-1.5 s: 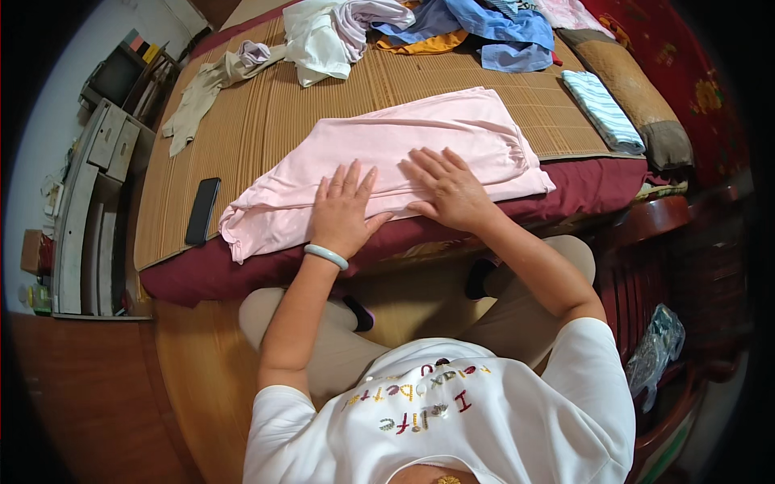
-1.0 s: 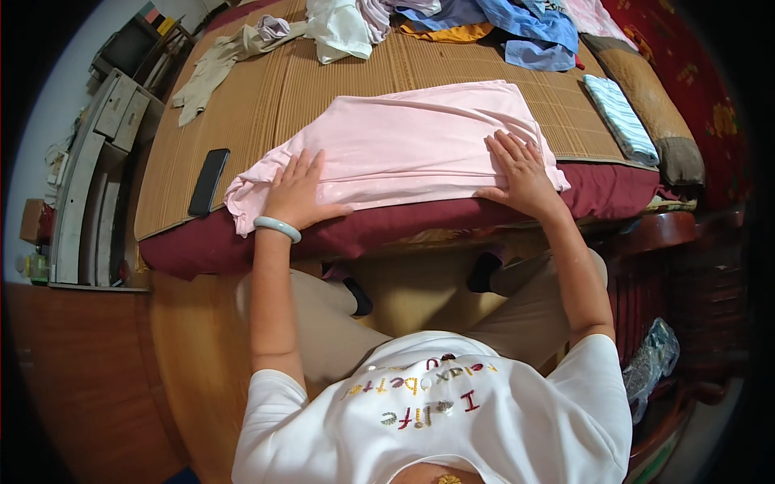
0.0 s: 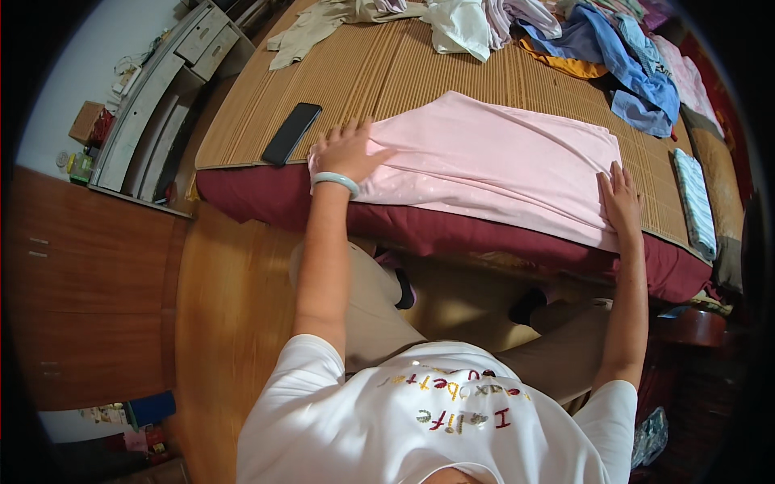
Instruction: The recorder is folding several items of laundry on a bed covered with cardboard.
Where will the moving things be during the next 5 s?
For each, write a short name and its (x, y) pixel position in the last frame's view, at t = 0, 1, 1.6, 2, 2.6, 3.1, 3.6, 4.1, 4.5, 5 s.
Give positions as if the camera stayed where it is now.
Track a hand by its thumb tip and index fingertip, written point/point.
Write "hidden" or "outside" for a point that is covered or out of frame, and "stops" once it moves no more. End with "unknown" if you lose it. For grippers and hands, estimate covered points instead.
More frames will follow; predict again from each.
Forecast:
light pink garment: (478, 165) (475, 166) (479, 163) (490, 165) (502, 167) (506, 163) (508, 168) (507, 164) (503, 166) (510, 170)
left hand: (394, 153)/(362, 120) (362, 126)/(358, 111) (402, 156)/(372, 122) (444, 160)/(426, 122) (453, 176)/(441, 136) (450, 177)/(440, 136) (454, 178)/(446, 138) (479, 187)/(476, 180) stops
right hand: (600, 177)/(615, 164) (580, 177)/(589, 156) (582, 180)/(591, 159) (533, 168)/(539, 140) (563, 160)/(578, 141) (504, 181)/(514, 148) (583, 180)/(599, 162) (540, 202)/(539, 187) (602, 215)/(605, 212) (624, 218)/(630, 222)

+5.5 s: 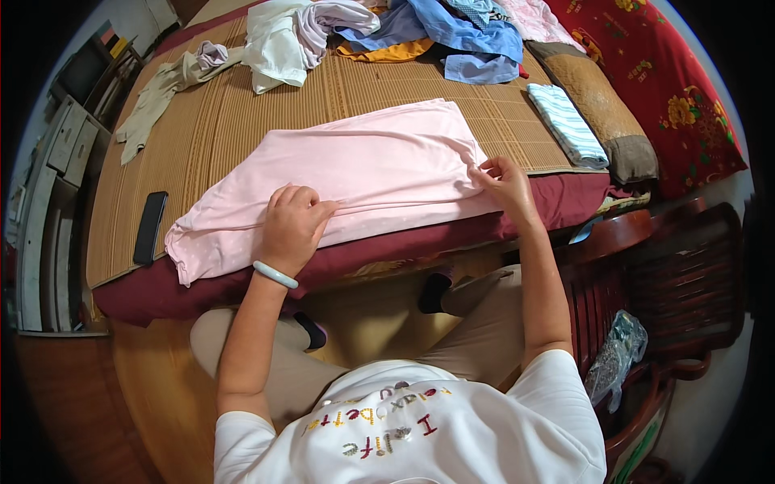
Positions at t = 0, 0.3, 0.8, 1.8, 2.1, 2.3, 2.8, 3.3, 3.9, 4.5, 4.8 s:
light pink garment: (345, 181) (344, 182) (344, 182) (349, 185) (345, 185) (347, 180) (324, 186) (311, 191) (332, 183) (351, 177) (358, 177)
left hand: (330, 214)/(331, 207) (331, 211)/(326, 207) (326, 212)/(321, 210) (326, 219)/(321, 216) (325, 219)/(322, 217) (329, 219)/(325, 215) (258, 197)/(246, 175) (188, 243)/(173, 251) (200, 194)/(192, 203) (241, 161)/(242, 156) (236, 176)/(239, 157)
right hand: (477, 173)/(483, 176) (481, 165)/(483, 161) (483, 163)/(486, 156) (419, 167)/(430, 139) (395, 179)/(402, 145) (414, 159)/(424, 132) (381, 174)/(383, 144) (341, 186)/(338, 152) (266, 254)/(253, 226) (339, 153)/(335, 137) (292, 212)/(290, 175)

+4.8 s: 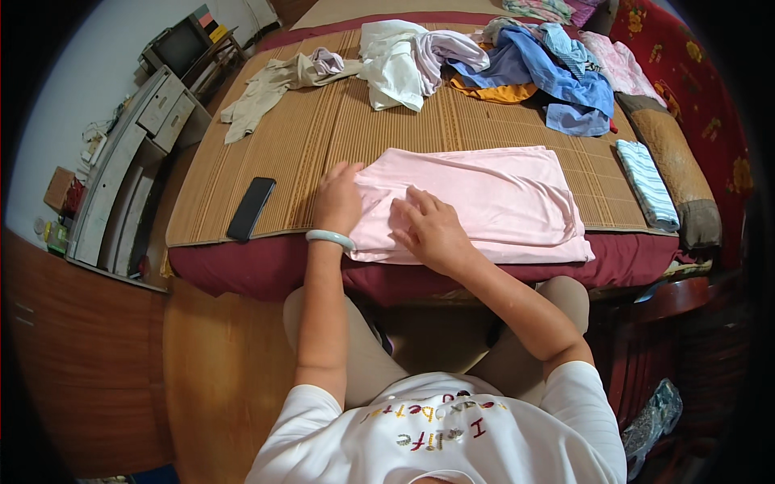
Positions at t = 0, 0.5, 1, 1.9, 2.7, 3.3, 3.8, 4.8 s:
light pink garment: (466, 208) (470, 208) (474, 207) (472, 206) (475, 207) (482, 204) (474, 203) (450, 202)
left hand: (353, 182)/(357, 165) (354, 184)/(357, 168) (377, 186)/(366, 164) (442, 261)/(433, 205) (431, 250)/(423, 210) (421, 218)/(411, 208) (416, 225)/(411, 208) (416, 219)/(414, 205)
right hand: (402, 227)/(406, 194) (405, 198)/(419, 160) (443, 210)/(451, 176) (365, 223)/(364, 194) (496, 160)/(511, 141) (562, 208)/(575, 226) (558, 215)/(578, 221) (455, 213)/(453, 208)

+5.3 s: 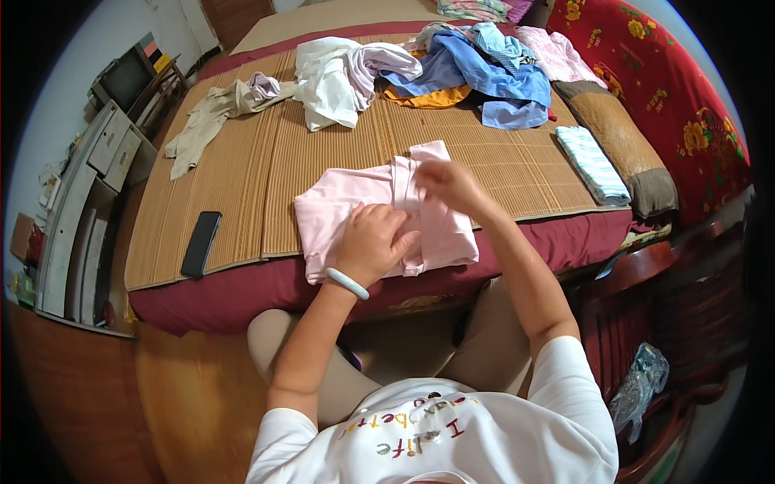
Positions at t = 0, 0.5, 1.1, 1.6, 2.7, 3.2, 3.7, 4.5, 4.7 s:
left hand: (408, 234)/(398, 223) (434, 261)/(414, 259) (431, 263)/(420, 246) (412, 279)/(416, 268) (411, 268)/(401, 270) (421, 264)/(410, 265) (434, 271)/(417, 225) (383, 227)/(375, 205) (358, 233)/(340, 199)
right hand: (418, 189)/(416, 189) (426, 137)/(428, 138) (404, 165)/(411, 157) (398, 143)/(402, 131) (395, 151)/(394, 148) (409, 153)/(404, 138) (390, 185)/(394, 157) (453, 169)/(457, 161) (424, 201)/(429, 178)

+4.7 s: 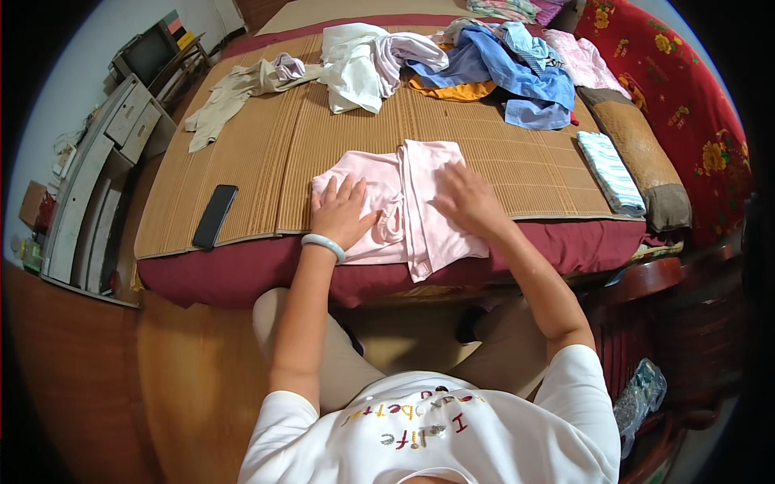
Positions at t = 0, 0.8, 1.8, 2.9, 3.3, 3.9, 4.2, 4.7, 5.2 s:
light pink garment: (402, 208) (409, 206) (408, 204) (401, 205) (409, 204) (430, 203) (433, 200) (381, 205) (375, 202)
left hand: (374, 216)/(359, 180) (390, 216)/(384, 186) (480, 253)/(475, 251) (440, 224)/(441, 219) (385, 194)/(375, 168) (419, 196)/(416, 183) (412, 172)/(417, 177) (351, 149)/(389, 159) (353, 164)/(360, 165)
right hand: (443, 190)/(450, 167) (459, 185)/(464, 166) (449, 163)/(458, 168) (449, 159)/(458, 166) (448, 187)/(465, 182) (492, 180)/(489, 181) (495, 177)/(490, 174) (363, 184)/(368, 177) (399, 253)/(376, 233)

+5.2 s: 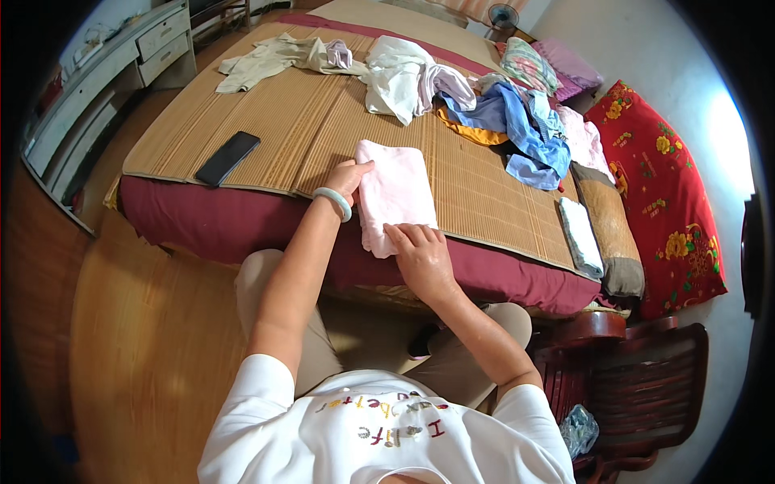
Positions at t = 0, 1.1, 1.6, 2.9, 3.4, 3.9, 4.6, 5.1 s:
light pink garment: (396, 196) (392, 204) (390, 208) (390, 206) (388, 209) (378, 211) (507, 221) (593, 223)
left hand: (373, 161)/(376, 164) (418, 242)/(406, 196) (423, 273)/(423, 226) (412, 242)/(415, 229) (385, 218)/(379, 184) (357, 197)/(352, 169) (394, 228)/(388, 193) (394, 244)/(388, 203)
right hand: (400, 248)/(388, 223) (384, 173)/(382, 159) unknown

